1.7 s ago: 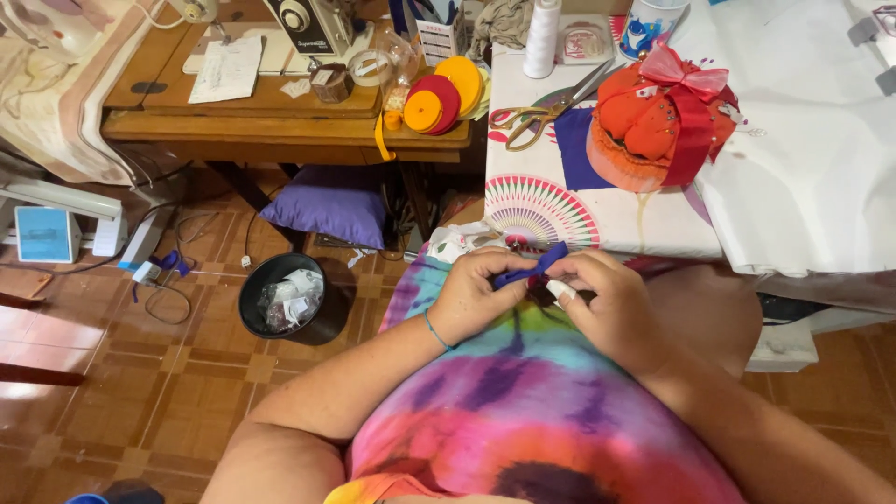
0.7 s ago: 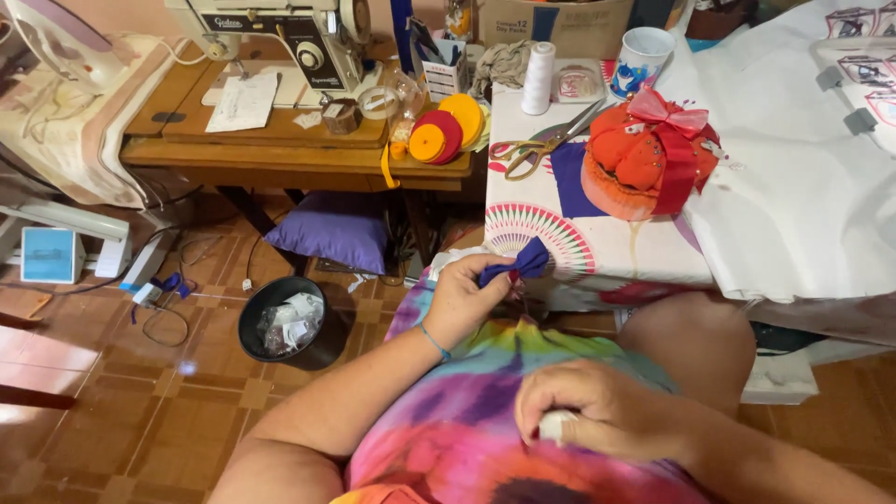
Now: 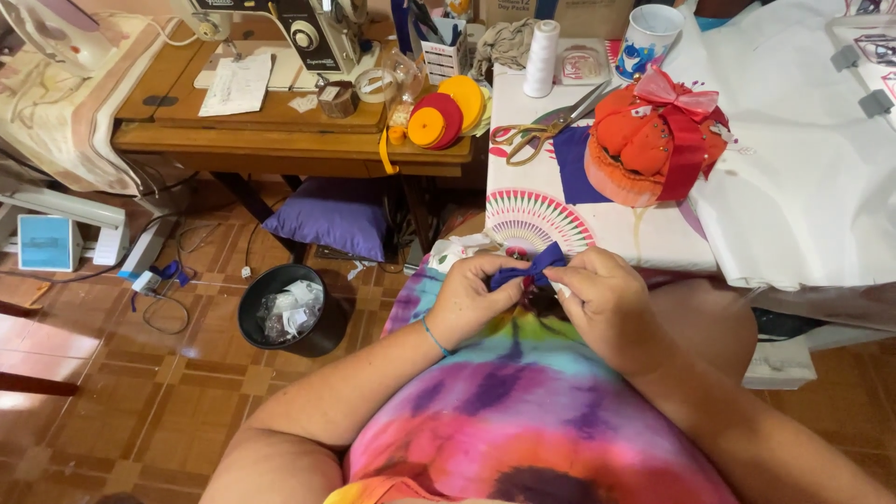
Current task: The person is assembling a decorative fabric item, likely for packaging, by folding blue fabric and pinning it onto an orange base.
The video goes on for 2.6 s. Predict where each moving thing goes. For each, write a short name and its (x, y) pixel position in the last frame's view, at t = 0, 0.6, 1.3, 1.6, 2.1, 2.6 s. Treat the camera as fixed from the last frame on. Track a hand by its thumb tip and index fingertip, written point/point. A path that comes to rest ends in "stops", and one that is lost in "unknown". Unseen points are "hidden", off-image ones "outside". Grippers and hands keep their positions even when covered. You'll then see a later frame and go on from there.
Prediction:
blue fabric bow: (529, 270) (530, 277) (532, 280) (534, 283) (536, 287) (536, 293)
left hand: (525, 284)/(530, 264) (526, 290)/(533, 271) (529, 294)/(536, 277) (534, 298)/(542, 281) (530, 301)/(541, 285) (533, 302)/(543, 289)
right hand: (561, 280)/(547, 274) (563, 286)/(550, 283) (559, 295)/(547, 285) (558, 299)/(548, 288) stops

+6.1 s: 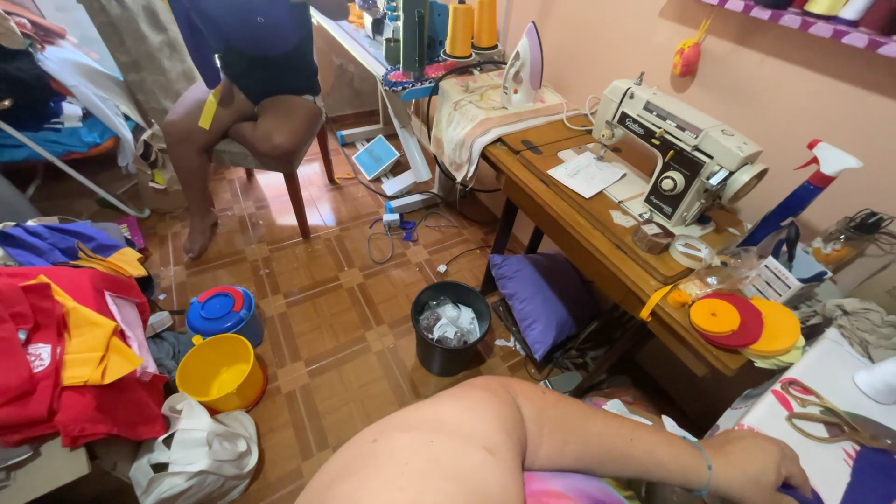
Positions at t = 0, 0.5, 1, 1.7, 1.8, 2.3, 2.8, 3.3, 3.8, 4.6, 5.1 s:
blue fabric bow: (799, 494) (827, 501) (803, 472) outside outside outside outside outside outside outside (808, 470)
left hand: outside/(810, 502) outside/(806, 490) (793, 471)/(791, 466) outside outside/(836, 503) outside outside outside outside outside (788, 466)/(797, 459)

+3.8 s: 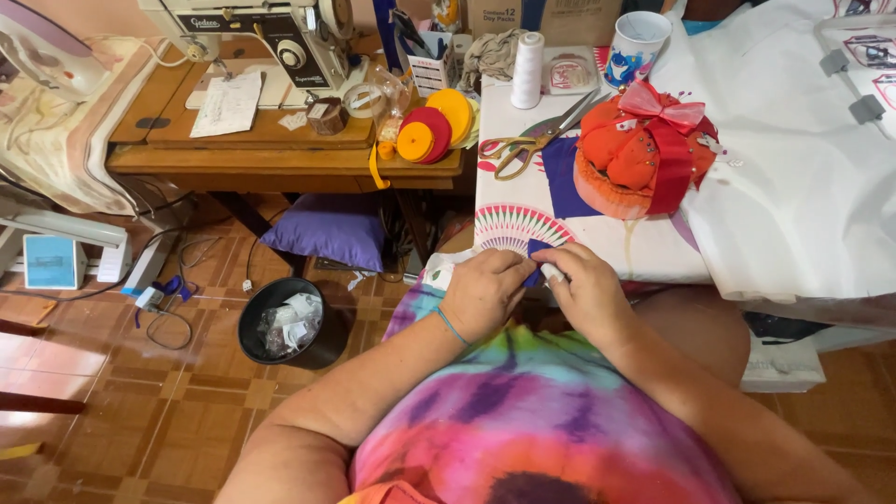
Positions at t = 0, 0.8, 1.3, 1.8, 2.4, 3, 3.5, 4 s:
blue fabric bow: (535, 262) (536, 240) (497, 224) (506, 237) (525, 257) (534, 273) (528, 260) (510, 250)
left hand: (528, 283)/(533, 267) (523, 252)/(530, 235) (487, 234)/(489, 224) (495, 245)/(500, 233) (514, 267)/(521, 252) (528, 285)/(534, 265) (522, 273)/(526, 257) (504, 260)/(508, 249)
right hand: (553, 274)/(535, 254) (536, 293)/(521, 269) (608, 326)/(580, 301) (584, 322)/(571, 307) (557, 286)/(562, 258) (565, 277)/(559, 260) (583, 293)/(568, 288) (606, 350)/(587, 346)

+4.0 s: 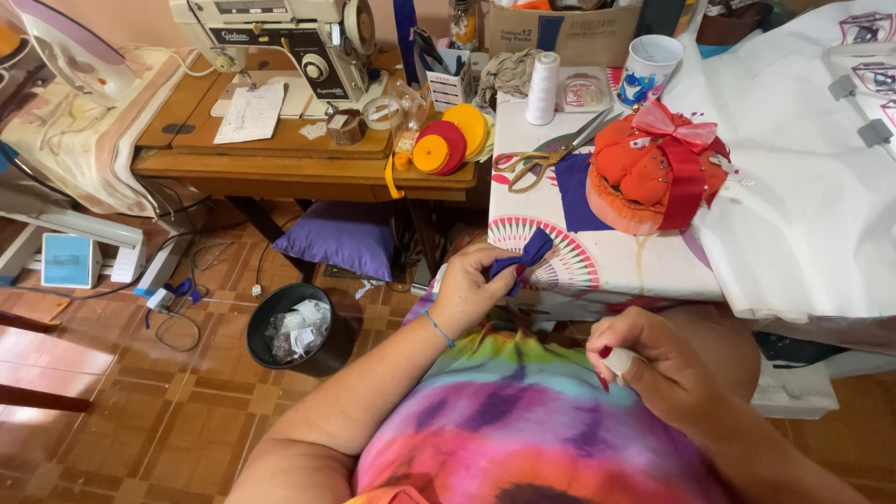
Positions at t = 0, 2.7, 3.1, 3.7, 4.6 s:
blue fabric bow: (522, 259) hidden hidden (501, 286) (530, 287)

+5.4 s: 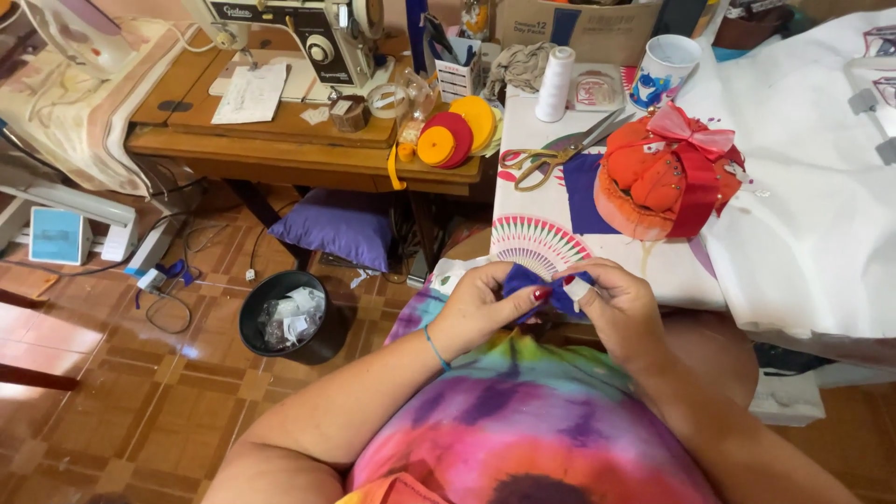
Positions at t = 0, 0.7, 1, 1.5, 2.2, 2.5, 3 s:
blue fabric bow: (545, 291) (534, 277) (532, 280) (545, 297) (541, 324) (545, 314) (560, 288)
left hand: (547, 292)/(542, 294) (538, 286)/(533, 274) (537, 285)/(530, 275) (547, 310)/(542, 298) (542, 327)/(536, 320) (540, 323)/(535, 317) (552, 328)/(550, 311)
right hand: (569, 281)/(561, 278) (567, 291)/(563, 290) (566, 316)/(570, 306) (549, 297)/(554, 274) (548, 287)/(559, 287) (565, 264)/(564, 265) (593, 243)/(594, 270)

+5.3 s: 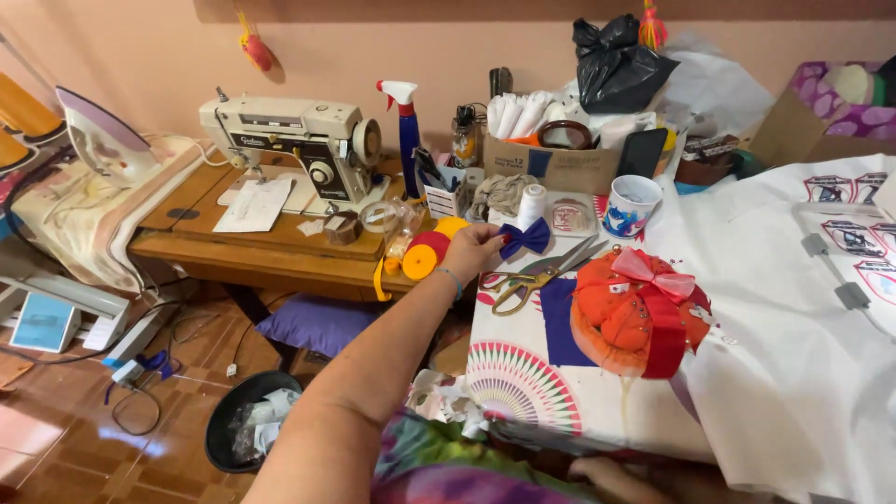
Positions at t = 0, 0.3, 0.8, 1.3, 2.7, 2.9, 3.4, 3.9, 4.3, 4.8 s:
blue fabric rectangle: (561, 325) (561, 325) (561, 325) (551, 322) (538, 373) (529, 382) (526, 387) (553, 382) stops
orange pincushion with ribbon: (638, 314) (638, 314) (638, 314) (638, 314) (610, 285) (608, 276) stops
left hand: (503, 238)/(509, 237) (504, 238)/(509, 236) (527, 260)/(534, 245) (549, 364)/(549, 336) (516, 432)/(515, 428) (479, 437)/(485, 431) (466, 421)/(472, 406) (497, 394)/(501, 387) (506, 363)/(505, 357) (506, 365)/(502, 359)
right hand: (533, 464)/(521, 436) (554, 467)/(558, 448) (544, 451)/(541, 446) (551, 476)/(544, 471) (559, 365)/(563, 323) (556, 369)/(563, 318) (582, 457)/(557, 394) (620, 433)/(624, 413) (614, 406)/(621, 396) (616, 410)/(620, 401)

